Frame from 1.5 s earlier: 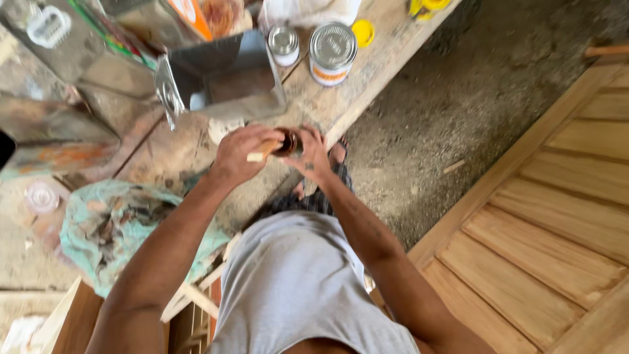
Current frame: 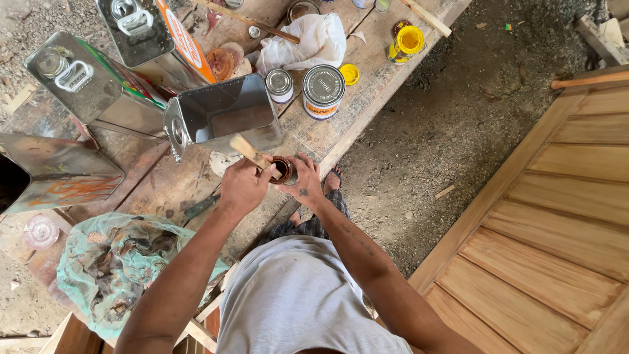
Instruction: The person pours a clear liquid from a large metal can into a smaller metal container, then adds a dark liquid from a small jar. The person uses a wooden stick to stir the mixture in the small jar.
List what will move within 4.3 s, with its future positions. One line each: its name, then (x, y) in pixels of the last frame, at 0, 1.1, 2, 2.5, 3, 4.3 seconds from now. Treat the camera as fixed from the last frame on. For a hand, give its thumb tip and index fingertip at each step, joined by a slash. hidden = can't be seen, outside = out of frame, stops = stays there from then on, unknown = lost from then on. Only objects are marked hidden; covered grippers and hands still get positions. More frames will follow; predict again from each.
wooden stirring stick: (255, 157) (269, 155) (269, 173) (272, 176) (274, 177) (274, 170)
left hand: (273, 168)/(271, 161) (280, 169)/(278, 160) (279, 177)/(277, 172) (279, 182)/(277, 176) stops
right hand: (279, 188)/(287, 158) (278, 191)/(289, 159) (274, 203)/(287, 172) stops

